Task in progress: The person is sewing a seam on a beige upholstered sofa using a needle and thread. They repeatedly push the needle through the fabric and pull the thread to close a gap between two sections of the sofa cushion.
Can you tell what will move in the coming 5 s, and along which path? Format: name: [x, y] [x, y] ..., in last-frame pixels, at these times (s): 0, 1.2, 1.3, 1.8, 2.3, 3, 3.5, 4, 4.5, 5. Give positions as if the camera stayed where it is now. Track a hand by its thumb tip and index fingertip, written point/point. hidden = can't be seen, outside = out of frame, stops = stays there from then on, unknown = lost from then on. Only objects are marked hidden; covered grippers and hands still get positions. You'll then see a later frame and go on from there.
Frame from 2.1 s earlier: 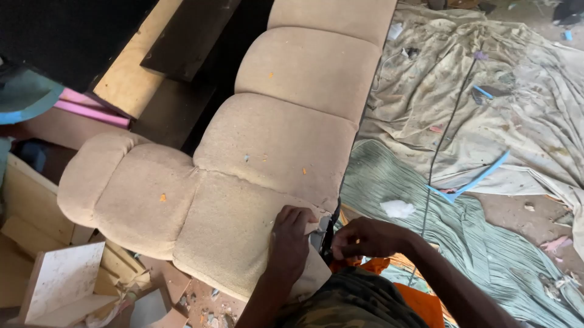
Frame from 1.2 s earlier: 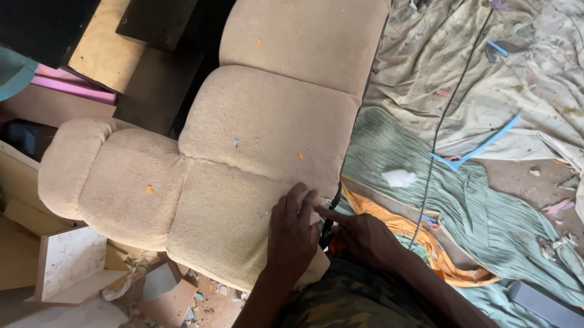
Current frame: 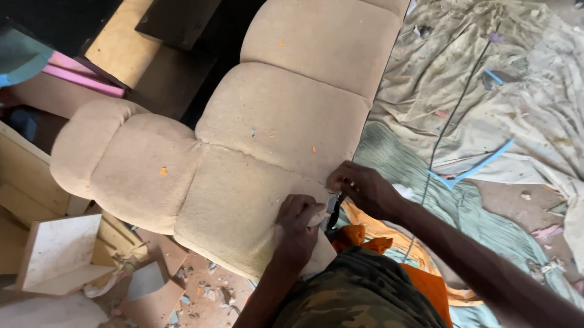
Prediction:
needle with dark thread: [329, 190] [338, 189] [334, 189] [327, 187] [321, 186] [332, 192] [326, 207] [321, 184] stops
left hand: [308, 225]/[323, 206] [318, 214]/[326, 212] [317, 213]/[326, 212] [316, 218]/[326, 212] [314, 221]/[325, 216] [320, 208]/[318, 189] [311, 211]/[323, 200] [307, 211]/[323, 205] [308, 211]/[325, 204] [304, 214]/[324, 205]
right hand: [337, 182]/[333, 185] [346, 187]/[343, 185] [338, 188]/[338, 173] [378, 188]/[367, 187] [332, 205]/[324, 187] [339, 195]/[331, 188] [330, 215]/[325, 208] [329, 187]/[334, 181] [326, 177]/[333, 178] [329, 188]/[336, 179]

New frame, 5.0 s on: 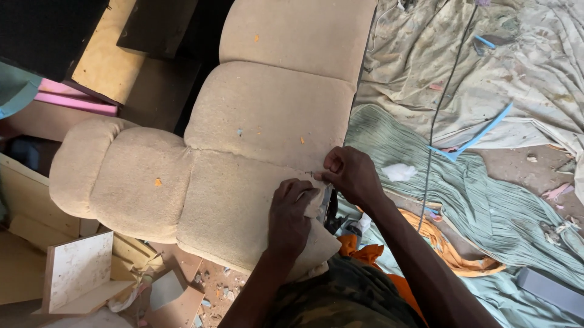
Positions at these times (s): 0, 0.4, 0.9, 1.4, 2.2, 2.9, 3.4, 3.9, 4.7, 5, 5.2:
needle with dark thread: [313, 175] [314, 172] [314, 172] [318, 176] [308, 176] [314, 185] [341, 196] [337, 185] [326, 189] [327, 184] [321, 185]
beige upholstery fabric flap: [319, 239] [322, 236] [321, 227] [321, 227] [318, 233] [315, 239] [321, 242] [313, 239] [319, 239] stops
left hand: [300, 206]/[318, 195] [307, 211]/[318, 188] [302, 201]/[315, 185] [302, 214]/[312, 187] [298, 216]/[313, 190] [297, 223]/[312, 196] [314, 197]/[316, 181] [312, 203]/[311, 187] [305, 203]/[312, 204] [300, 208]/[312, 205] [303, 213]/[311, 208]
right hand: [321, 177]/[328, 168] [318, 168]/[331, 172] [319, 166]/[331, 172] [321, 179]/[333, 175] [306, 175]/[314, 185] [331, 183]/[330, 192] [346, 202]/[345, 204] [343, 183]/[342, 197] [334, 195]/[331, 184] [335, 191]/[335, 184] [338, 196]/[332, 185]

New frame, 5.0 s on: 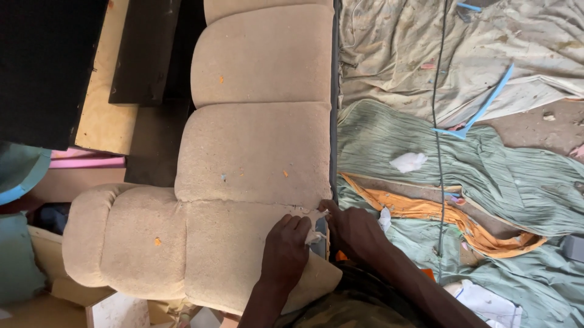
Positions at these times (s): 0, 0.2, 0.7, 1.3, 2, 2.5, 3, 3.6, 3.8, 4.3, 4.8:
needle with dark thread: [318, 210] [310, 214] [306, 208] [308, 209] [287, 202] [285, 201] [282, 201] [288, 210] stops
beige upholstery fabric flap: [319, 272] [320, 273] [319, 272] [323, 272] [323, 272] [307, 277] [285, 265] [278, 264] [280, 270] [279, 294] [278, 300]
left hand: [293, 243]/[303, 238] [296, 247]/[302, 242] [302, 248]/[301, 244] [304, 255]/[305, 244] [312, 252]/[305, 240] [315, 247]/[291, 241] [286, 198]/[267, 191] [271, 188]/[266, 189] [288, 186]/[264, 190] [288, 185]/[264, 187] [286, 225]/[279, 212]
right hand: [326, 217]/[325, 208] [327, 223]/[321, 211] [307, 199]/[320, 200] [314, 202]/[318, 204] [298, 203]/[287, 201] [288, 207]/[288, 205] [295, 207]/[290, 205] [288, 238]/[285, 208] [274, 248]/[278, 241] [272, 266]/[292, 272] [273, 281]/[279, 271]

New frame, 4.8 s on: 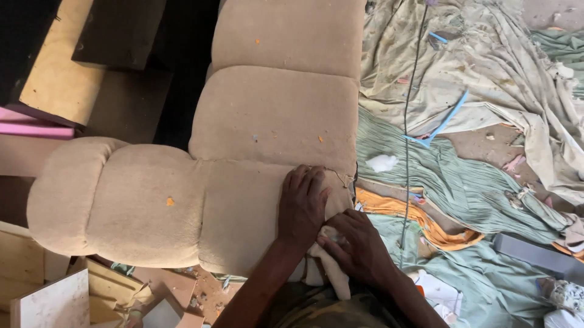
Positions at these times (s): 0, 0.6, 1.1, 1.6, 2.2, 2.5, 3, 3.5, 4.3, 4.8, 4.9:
needle with dark thread: [339, 179] [325, 168] [327, 163] [322, 168] [331, 208] [350, 167] [325, 159] [324, 153] [298, 175] [312, 188] [318, 179]
beige upholstery fabric flap: [328, 255] [339, 232] [347, 228] [345, 238] [323, 249] [338, 237] [358, 225] [367, 230] [350, 247] [343, 256] [341, 255]
left hand: [328, 187]/[323, 174] [331, 192]/[327, 200] [335, 193]/[332, 193] [332, 191]/[331, 186] [309, 186]/[311, 173] [323, 192]/[318, 173] [323, 185]/[325, 171] [334, 175]/[336, 172] [270, 182]/[268, 180] [287, 194]/[287, 190] [306, 190]/[308, 180]
right hand: [319, 238]/[323, 230] [328, 164]/[339, 162] [333, 158]/[341, 159] [324, 168]/[330, 169] [331, 228]/[337, 250] [353, 164]/[356, 161] [326, 159]/[332, 154] [334, 158]/[333, 152] [327, 169]/[332, 166] [345, 191]/[353, 211] [344, 191]/[353, 213]

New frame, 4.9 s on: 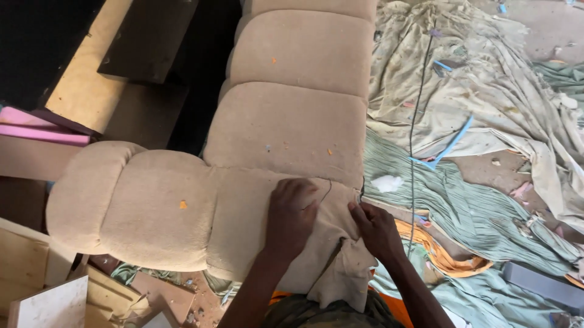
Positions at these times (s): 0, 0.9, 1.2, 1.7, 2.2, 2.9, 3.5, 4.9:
needle with dark thread: [327, 190] [314, 193] [315, 192] [320, 190] [317, 180] [305, 195] [310, 179] [311, 189]
beige upholstery fabric flap: [347, 266] [341, 259] [341, 259] [348, 263] [348, 251] [346, 257] [351, 248] [355, 256]
left hand: [315, 200]/[317, 190] [317, 212]/[319, 209] [293, 206]/[299, 203] [314, 194]/[314, 188] [313, 193]/[313, 187] [295, 191]/[296, 178] [302, 189]/[301, 180] [318, 207]/[313, 214]
right hand: [351, 204]/[359, 226] [315, 177]/[315, 183] [302, 214]/[301, 236] [323, 179]/[326, 171] [316, 172]/[325, 174] [311, 200]/[309, 208] [315, 177]/[319, 186] [352, 202]/[350, 210]

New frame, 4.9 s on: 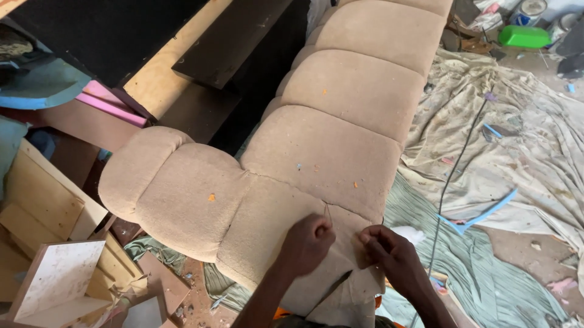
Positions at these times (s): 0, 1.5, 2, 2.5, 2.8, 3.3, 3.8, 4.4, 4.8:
needle with dark thread: [328, 215] [344, 228] [339, 217] [311, 216] [316, 224] [322, 230] [315, 240] [306, 230] [314, 241]
beige upholstery fabric flap: [356, 292] [358, 269] [356, 279] [333, 302] [333, 302] [343, 291] [332, 291] [342, 305] [351, 290]
left hand: [331, 234]/[324, 240] [313, 211]/[315, 208] [317, 206]/[315, 191] [301, 250]/[297, 268] [255, 179]/[258, 163] [304, 214]/[307, 203] [302, 215]/[301, 218] [299, 205]/[299, 197] [299, 212]/[303, 203]
right hand: [365, 238]/[362, 246] [322, 200]/[318, 198] [321, 187]/[322, 195] [322, 204]/[319, 206] [324, 220]/[321, 215] [337, 214]/[329, 202] [307, 196]/[313, 200] [312, 278]/[322, 277] [329, 193]/[328, 185]

